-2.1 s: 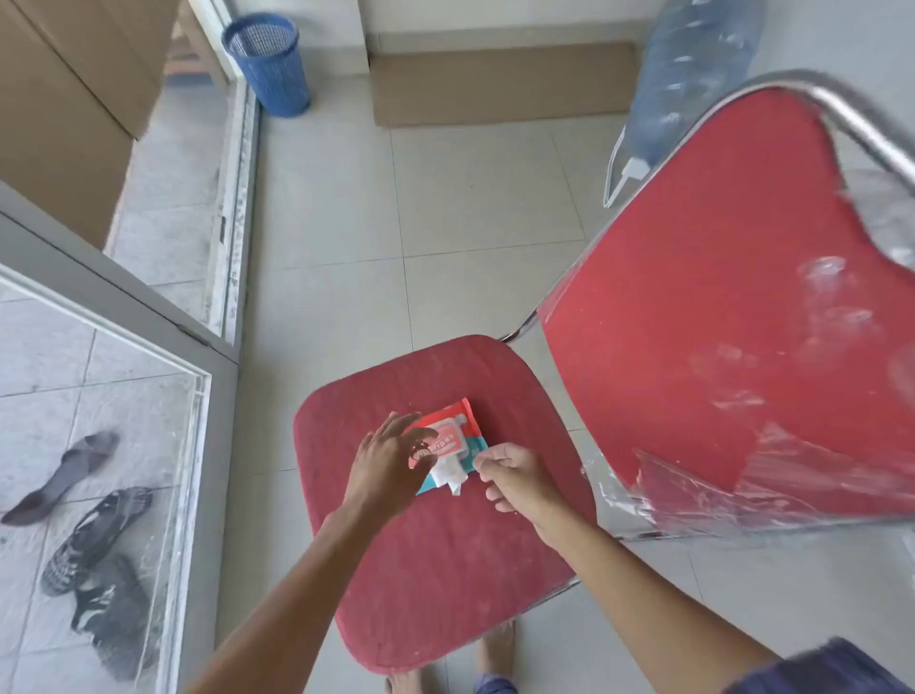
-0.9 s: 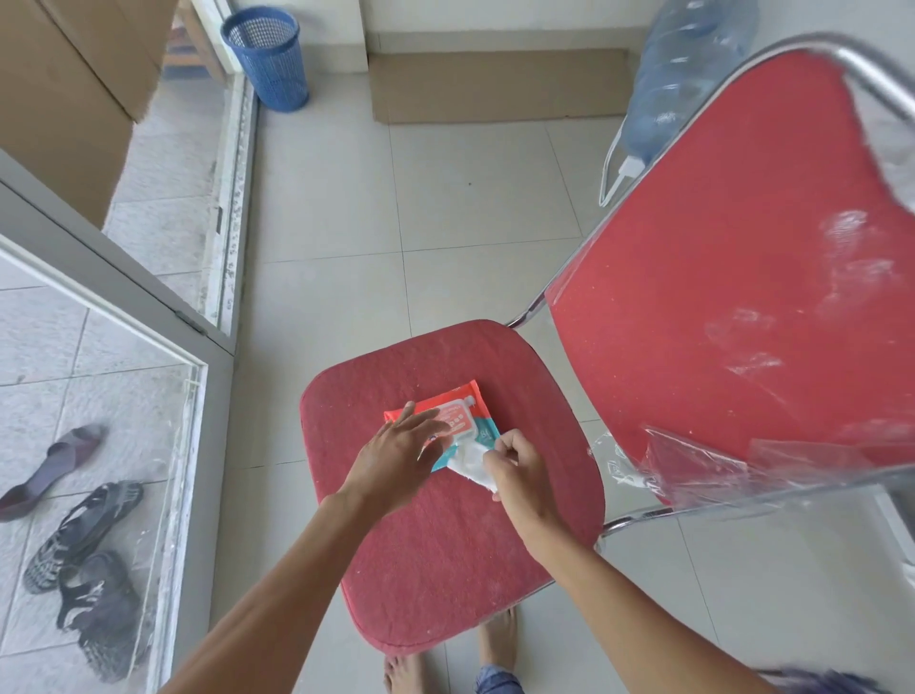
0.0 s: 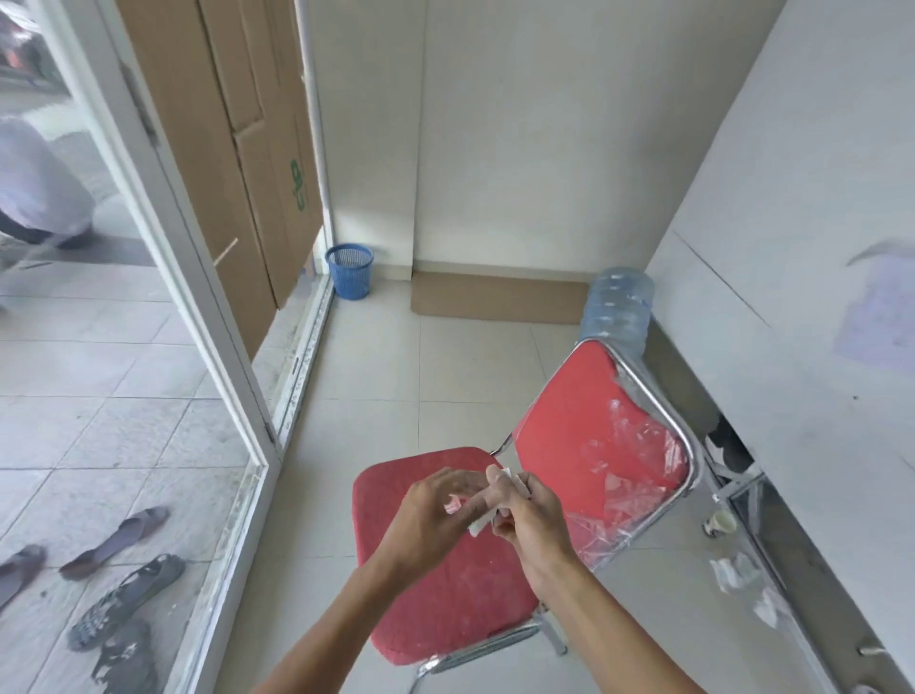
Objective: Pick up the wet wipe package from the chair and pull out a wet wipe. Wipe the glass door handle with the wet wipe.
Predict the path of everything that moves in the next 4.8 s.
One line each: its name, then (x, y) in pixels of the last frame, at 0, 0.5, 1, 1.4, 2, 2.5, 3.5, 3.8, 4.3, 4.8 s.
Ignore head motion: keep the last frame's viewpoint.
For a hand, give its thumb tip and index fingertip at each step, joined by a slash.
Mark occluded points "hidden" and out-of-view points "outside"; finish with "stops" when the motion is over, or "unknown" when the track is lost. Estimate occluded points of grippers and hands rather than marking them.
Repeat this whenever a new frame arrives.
white wet wipe: (493, 504) outside outside outside hidden hidden outside outside outside hidden
left hand: (499, 492)/(503, 484) outside outside outside unknown
right hand: (486, 469)/(498, 495) (487, 661)/outside outside outside unknown

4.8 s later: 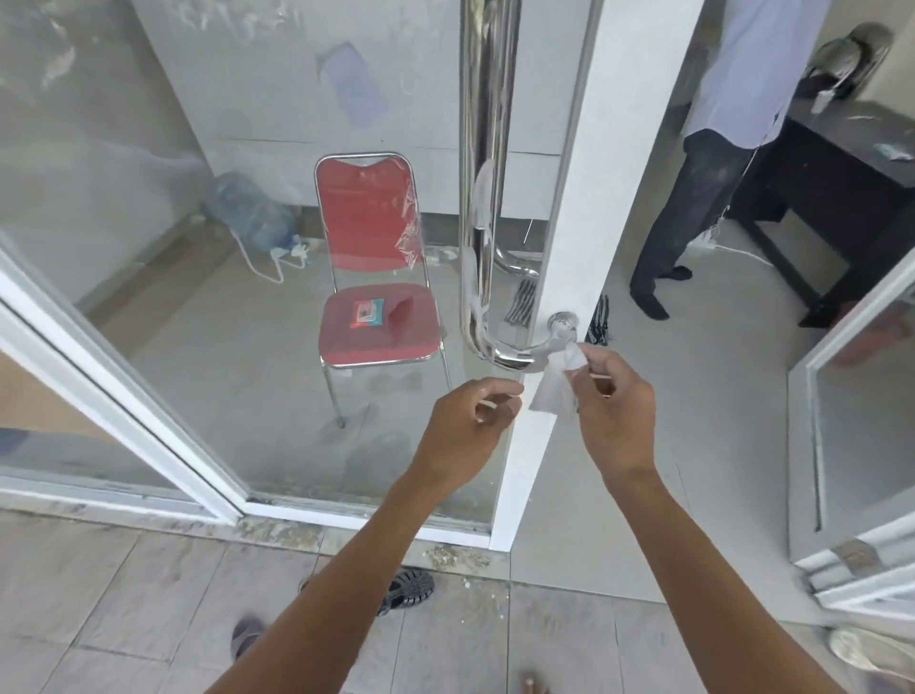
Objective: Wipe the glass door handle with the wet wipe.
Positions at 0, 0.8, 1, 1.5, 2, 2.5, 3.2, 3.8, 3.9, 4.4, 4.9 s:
white wet wipe: (558, 379) (571, 360) (563, 364) (561, 361) (542, 362) (534, 351) (555, 352) (548, 341) (536, 350) (504, 355) (500, 345)
left hand: (514, 399)/(522, 389) (515, 373)/(519, 362) (516, 373)/(525, 360) (528, 368)/(539, 355) (515, 370)/(524, 357) (516, 371)/(528, 358) (526, 373)/(540, 360) (518, 373)/(528, 360) (514, 371)/(524, 356) (492, 380)/(498, 365) (484, 372)/(501, 354)
right hand: (580, 366)/(574, 347) (588, 351)/(568, 334) (586, 345)/(562, 335) (581, 346)/(555, 336) (557, 364)/(537, 356) (542, 358)/(536, 343) (573, 359)/(552, 341) (572, 346)/(550, 333) (555, 358)/(535, 349) (513, 368)/(512, 351) (508, 356)/(503, 338)

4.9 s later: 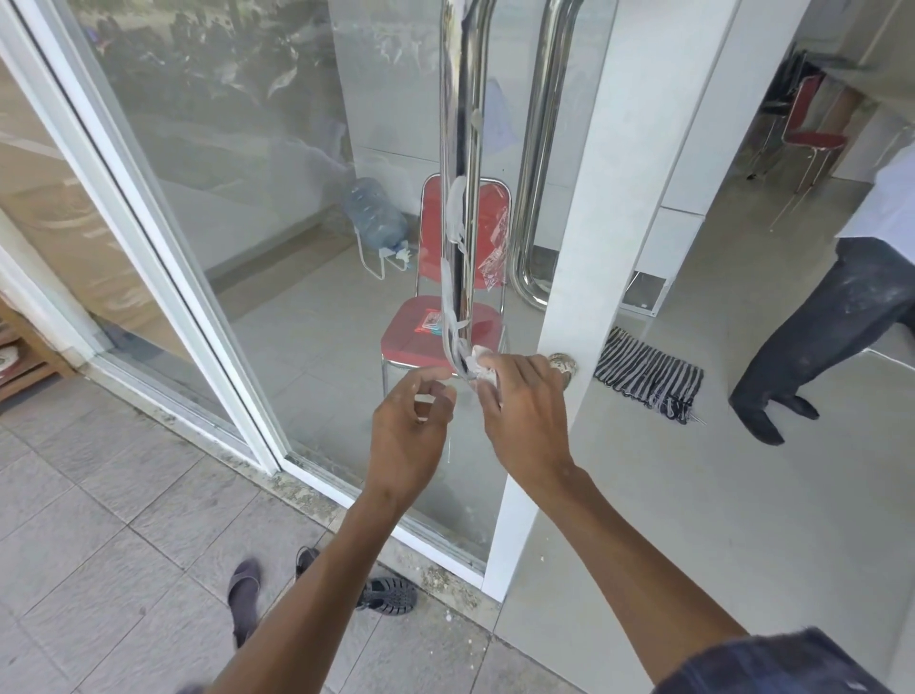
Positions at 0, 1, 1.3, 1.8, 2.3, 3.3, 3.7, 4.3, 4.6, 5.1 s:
white wet wipe: (480, 368) (447, 346) (448, 353) (469, 324) (463, 303) (465, 276) (477, 250) (448, 180) (442, 244) (469, 344)
left hand: (445, 386)/(458, 371) (422, 366)/(433, 351) (417, 344)/(426, 328) (411, 343)/(429, 319) (412, 334)/(431, 303) (418, 298)/(432, 276) (430, 292)/(440, 278) (411, 254)/(433, 262) (401, 264)/(424, 272) (426, 328)/(440, 337)
right hand: (484, 380)/(486, 362) (469, 348)/(447, 322) (483, 337)/(463, 329) (484, 318)/(485, 298) (490, 299)/(477, 284) (486, 279)/(476, 261) (487, 246)/(483, 232) (475, 186)/(465, 163) (465, 247)/(462, 235) (483, 349)/(476, 351)

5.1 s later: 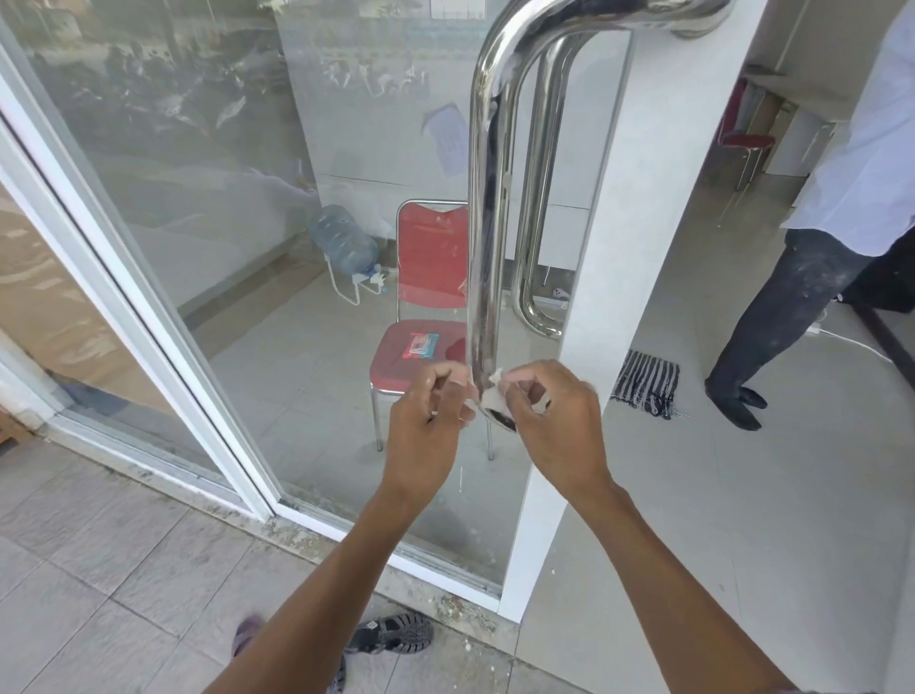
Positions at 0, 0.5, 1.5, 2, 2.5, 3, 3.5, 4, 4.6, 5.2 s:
white wet wipe: (495, 385) (489, 376) (475, 357) (469, 280) (470, 251) (479, 175) (461, 95) outside outside outside
left hand: (455, 375)/(469, 382) (490, 414)/(497, 424) (455, 373)/(464, 374) (446, 308)/(455, 289) (466, 257)/(457, 223) (491, 209)/(457, 157) (492, 162)/(505, 90) outside outside (649, 28)/outside
right hand: (509, 388)/(503, 391) (550, 411)/(531, 408) (497, 361)/(484, 365) (488, 303)/(473, 286) (554, 291)/(538, 270) (544, 281)/(524, 260) (561, 258)/(541, 238) (622, 189)/(609, 160) (684, 157)/(669, 132) (681, 180)/(672, 155)

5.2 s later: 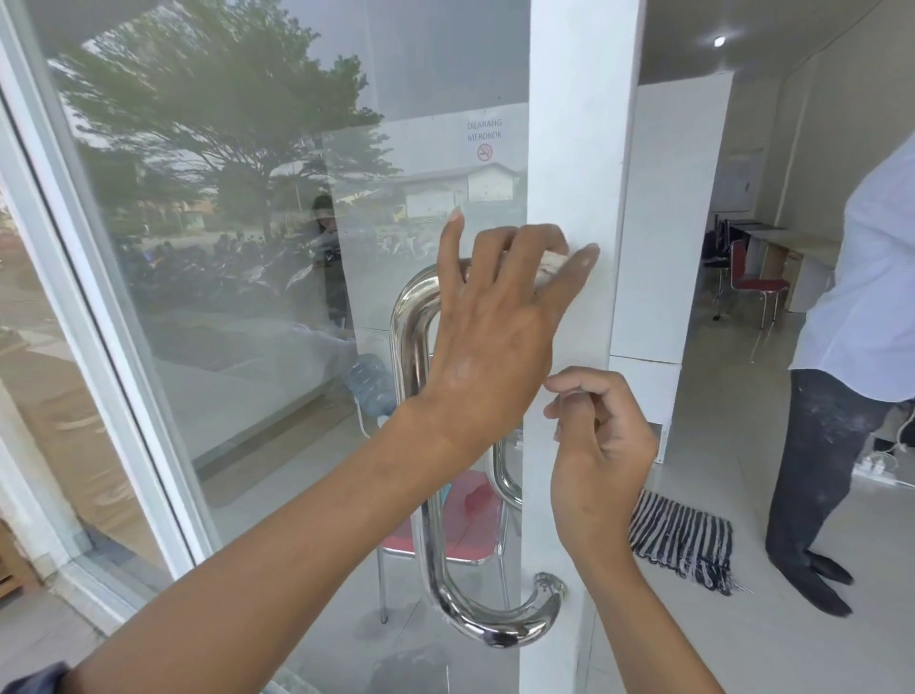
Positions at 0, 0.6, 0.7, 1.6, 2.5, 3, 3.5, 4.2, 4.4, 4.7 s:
white wet wipe: (550, 263) hidden hidden (438, 299) (397, 336) (399, 355) (400, 390) (445, 410) (441, 364) (437, 434)
left hand: (520, 294)/(566, 245) (537, 212)/(497, 266) (526, 215)/(477, 280) (426, 241)/(477, 272) (390, 330)/(424, 352) (400, 355)/(433, 386) (395, 378)/(437, 401) (350, 390)/(400, 397) (352, 394)/(399, 401) (353, 405)/(398, 413)
right hand: (574, 399)/(551, 386) (568, 392)/(546, 377) (568, 391)/(546, 377) (510, 349)/(488, 320) (460, 349)/(438, 326) (461, 378)/(441, 360) (437, 365)/(405, 410) (440, 412)/(425, 417) (444, 371)/(420, 378) (432, 409)/(429, 412)

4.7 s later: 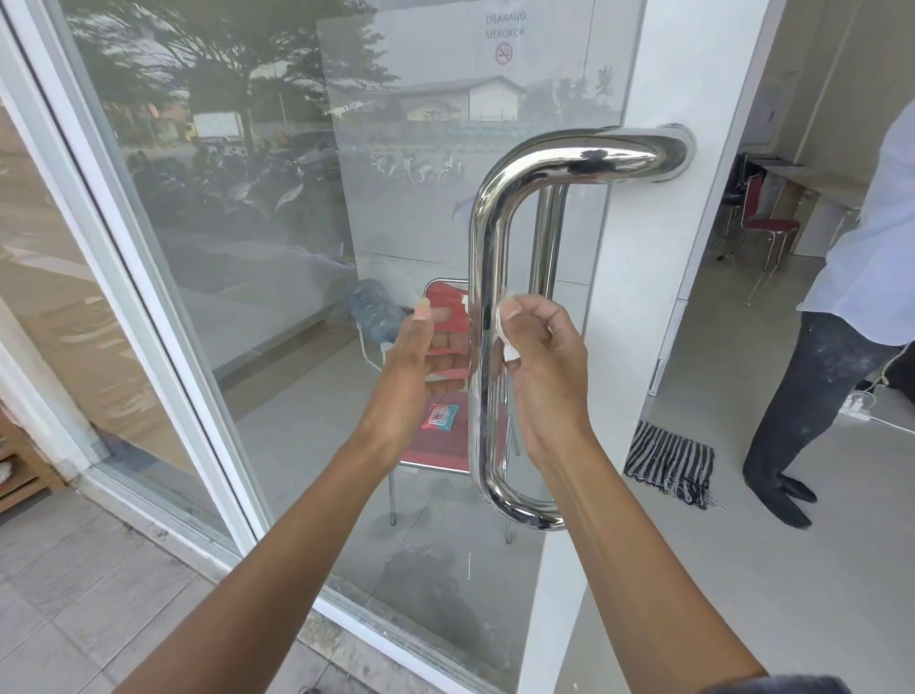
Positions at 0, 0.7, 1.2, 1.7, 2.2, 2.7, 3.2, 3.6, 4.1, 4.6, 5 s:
white wet wipe: (506, 332) (468, 374) (470, 360) (507, 350) (491, 341) (488, 381) (491, 365) (491, 466) (494, 396) (464, 445) (463, 453)
left hand: (422, 299)/(463, 311) (417, 315)/(447, 321) (419, 324)/(458, 345) (414, 336)/(468, 354) (399, 326)/(464, 345) (396, 334)/(457, 349) (399, 346)/(453, 357) (415, 356)/(461, 367) (394, 375)/(446, 394) (427, 402)/(457, 412) (445, 435)/(477, 440)
right hand: (503, 307)/(499, 309) (508, 315)/(450, 363) (486, 323)/(457, 360) (526, 333)/(483, 315) (467, 326)/(475, 328) (449, 361)/(477, 381) (453, 351)/(467, 372) (449, 465)/(487, 455) (513, 331)/(452, 379) (490, 417)/(464, 451) (489, 452)/(464, 463)

